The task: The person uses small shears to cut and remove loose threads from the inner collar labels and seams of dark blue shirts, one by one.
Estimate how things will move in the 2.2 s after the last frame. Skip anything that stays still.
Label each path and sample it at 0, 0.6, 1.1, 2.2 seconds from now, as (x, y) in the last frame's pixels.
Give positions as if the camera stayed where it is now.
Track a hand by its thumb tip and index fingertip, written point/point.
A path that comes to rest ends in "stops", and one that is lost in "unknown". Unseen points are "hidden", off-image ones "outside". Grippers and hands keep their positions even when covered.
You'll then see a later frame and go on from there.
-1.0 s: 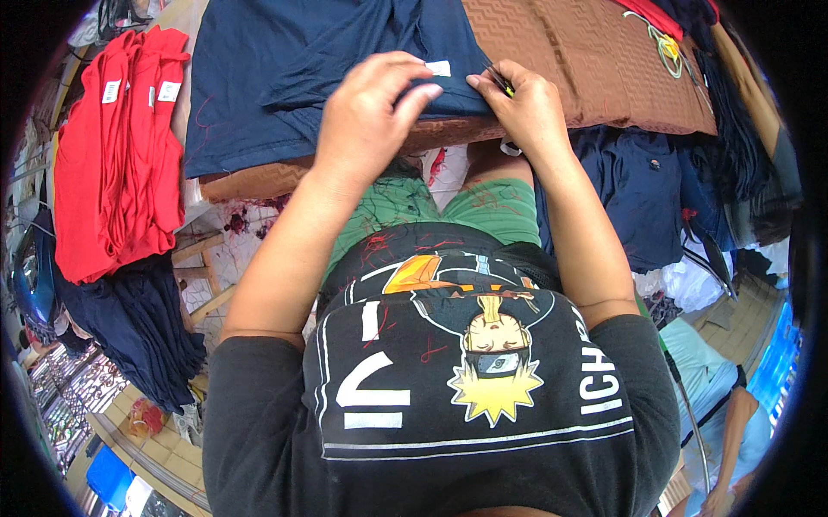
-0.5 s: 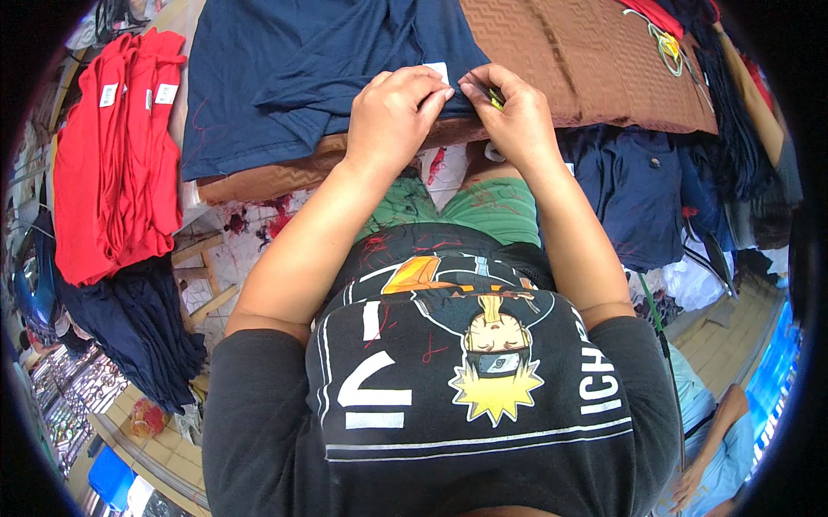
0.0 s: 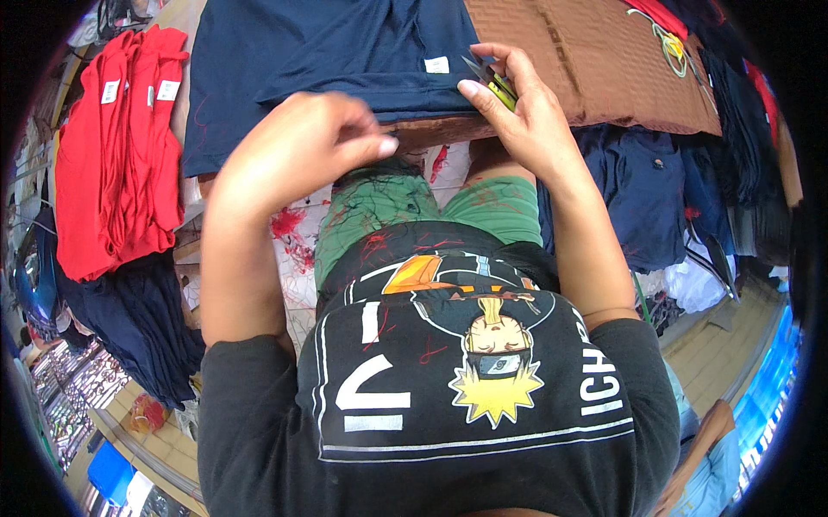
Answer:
small yellow-handled thread shears: (492, 81) (457, 82) (460, 81) (431, 82)
dark blue shirt with white label: (365, 49) (360, 45) (361, 47) (345, 54)
left hand: (392, 149)/(370, 136) (411, 74)/(407, 75) (398, 110)/(389, 126) (338, 97)/(336, 43)
right hand: (463, 88)/(476, 63) (450, 95)/(451, 83) (454, 87)/(455, 68) (427, 79)/(418, 55)

